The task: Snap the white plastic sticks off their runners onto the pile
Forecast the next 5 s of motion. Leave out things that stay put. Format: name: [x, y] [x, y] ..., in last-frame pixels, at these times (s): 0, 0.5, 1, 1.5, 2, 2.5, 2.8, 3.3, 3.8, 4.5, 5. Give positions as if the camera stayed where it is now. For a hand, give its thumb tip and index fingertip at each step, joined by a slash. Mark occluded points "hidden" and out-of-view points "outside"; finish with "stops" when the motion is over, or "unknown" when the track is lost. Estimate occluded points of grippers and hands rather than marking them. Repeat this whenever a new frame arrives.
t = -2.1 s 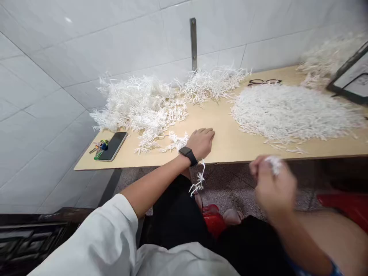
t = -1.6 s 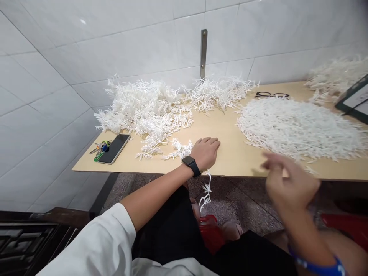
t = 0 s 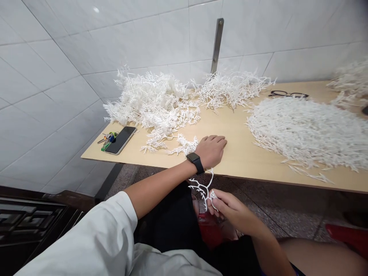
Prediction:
white plastic branched runner: [206, 189] [210, 199] [214, 187] [214, 187] [218, 189] [216, 190] [220, 188] [218, 185] [210, 183] [214, 173] [206, 176]
left hand: [226, 147]/[228, 144] [225, 145]/[228, 144] [223, 142]/[227, 142] [223, 143]/[226, 143] [224, 143]/[226, 142] [225, 145]/[228, 144] [225, 144]/[229, 145] [225, 145]/[228, 145] [230, 145]/[233, 145] [213, 166]/[212, 152] [212, 159]/[213, 157]
right hand: [210, 198]/[212, 211] [220, 214]/[218, 235] [230, 255]/outside [299, 125]/[290, 131] [236, 203]/[229, 195] [221, 212]/[216, 224] [206, 224]/[204, 238] [278, 134]/[296, 111] [238, 160]/[234, 156] [227, 156]/[226, 156] [226, 161]/[225, 163]

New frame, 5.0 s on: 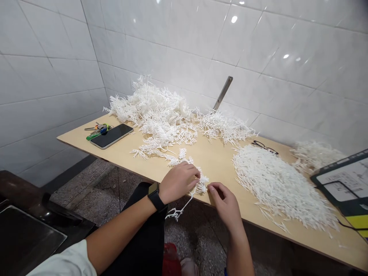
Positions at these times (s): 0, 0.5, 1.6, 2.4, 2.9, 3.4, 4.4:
white plastic branched runner: [190, 198] [199, 192] [198, 196] [200, 191] [200, 192] [201, 187] [199, 185]
left hand: [200, 182]/[201, 181] [209, 196]/[204, 185] [195, 185]/[197, 189] [199, 186]/[199, 190] [194, 184]/[195, 187] [199, 184]/[195, 188] [203, 184]/[195, 188]
right hand: [211, 188]/[209, 190] [208, 192]/[206, 190] [213, 197]/[213, 207] [208, 191]/[206, 194] [207, 203]/[214, 221] [232, 183]/[232, 178] [213, 185]/[211, 186]

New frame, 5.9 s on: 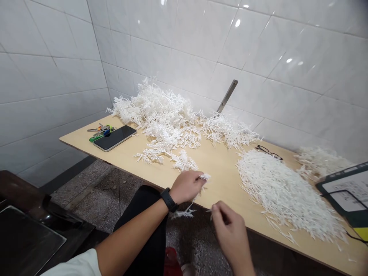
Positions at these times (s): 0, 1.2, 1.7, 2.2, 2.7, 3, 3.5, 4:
white plastic branched runner: [193, 198] [192, 204] [196, 202] [196, 202] [203, 202] [204, 209] [203, 204] [203, 211]
left hand: [204, 178]/[200, 186] [208, 185]/[203, 192] [208, 191]/[209, 190] [208, 188]/[208, 192] [209, 195]/[208, 200] [211, 202]/[208, 205] [212, 197]/[207, 198] [212, 205]/[209, 207]
right hand: [217, 204]/[219, 216] [240, 198]/[238, 193] [211, 191]/[207, 191] [215, 195]/[207, 195] [209, 196]/[215, 200] [212, 203]/[220, 217] [239, 210]/[247, 224] [207, 204]/[214, 217]

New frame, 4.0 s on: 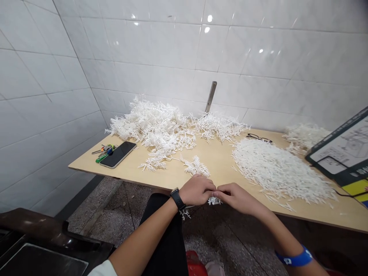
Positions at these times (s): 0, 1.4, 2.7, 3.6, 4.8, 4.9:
white plastic branched runner: [209, 201] [206, 201] [202, 200] [198, 204] stops
left hand: [216, 194]/[214, 197] [218, 195]/[214, 200] [217, 189]/[211, 196] [213, 179]/[213, 189] [212, 181]/[209, 190] [213, 183]/[210, 189]
right hand: [211, 194]/[220, 204] [213, 194]/[221, 204] [218, 185]/[220, 193] [234, 171]/[230, 170] [229, 174]/[232, 186] [218, 181]/[223, 191]

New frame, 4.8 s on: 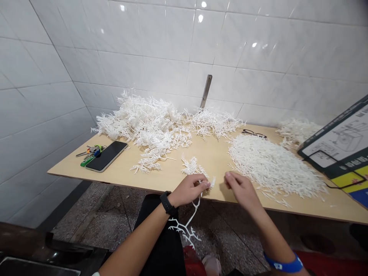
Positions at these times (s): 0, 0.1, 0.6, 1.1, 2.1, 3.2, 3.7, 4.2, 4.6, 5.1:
white plastic branched runner: [194, 211] [196, 210] [196, 216] [200, 212] [194, 215] [191, 206] [190, 210] [202, 208] [209, 206] [207, 207]
left hand: [210, 183]/[207, 192] [211, 184]/[208, 191] [215, 186]/[209, 195] [212, 178]/[206, 185] [211, 185]/[212, 188] [195, 172]/[198, 179] [200, 181]/[200, 189] [210, 184]/[204, 186] [216, 195]/[217, 193] [210, 192]/[214, 190]
right hand: [227, 174]/[229, 186] [216, 182]/[220, 192] [217, 178]/[219, 194] [213, 167]/[214, 182] [233, 172]/[229, 171] [237, 172]/[234, 160] [204, 185]/[203, 187] [224, 189]/[221, 192] [227, 198]/[225, 196] [230, 200]/[228, 193]

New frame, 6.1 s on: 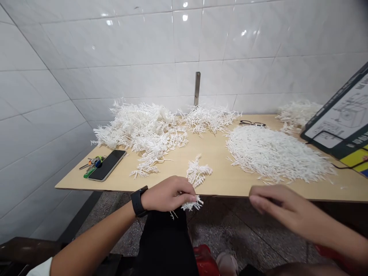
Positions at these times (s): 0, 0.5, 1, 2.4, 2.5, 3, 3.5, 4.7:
white plastic branched runner: [190, 205] [215, 173] [213, 177] stops
white plastic runner with sticks: [198, 172] [210, 148] [218, 148] stops
left hand: [202, 204]/[199, 213] [219, 170]/[211, 171] [215, 171]/[210, 173] [218, 173]/[211, 174] [217, 175]/[213, 176] [215, 180]/[209, 179] [216, 177]/[215, 178] [217, 171]/[211, 176]
right hand: [244, 202]/[257, 217] [220, 167]/[223, 173] [212, 169]/[220, 176] [229, 155]/[228, 160] [216, 165]/[219, 173] [219, 173]/[234, 182] [231, 162]/[233, 164] [215, 175]/[222, 186]

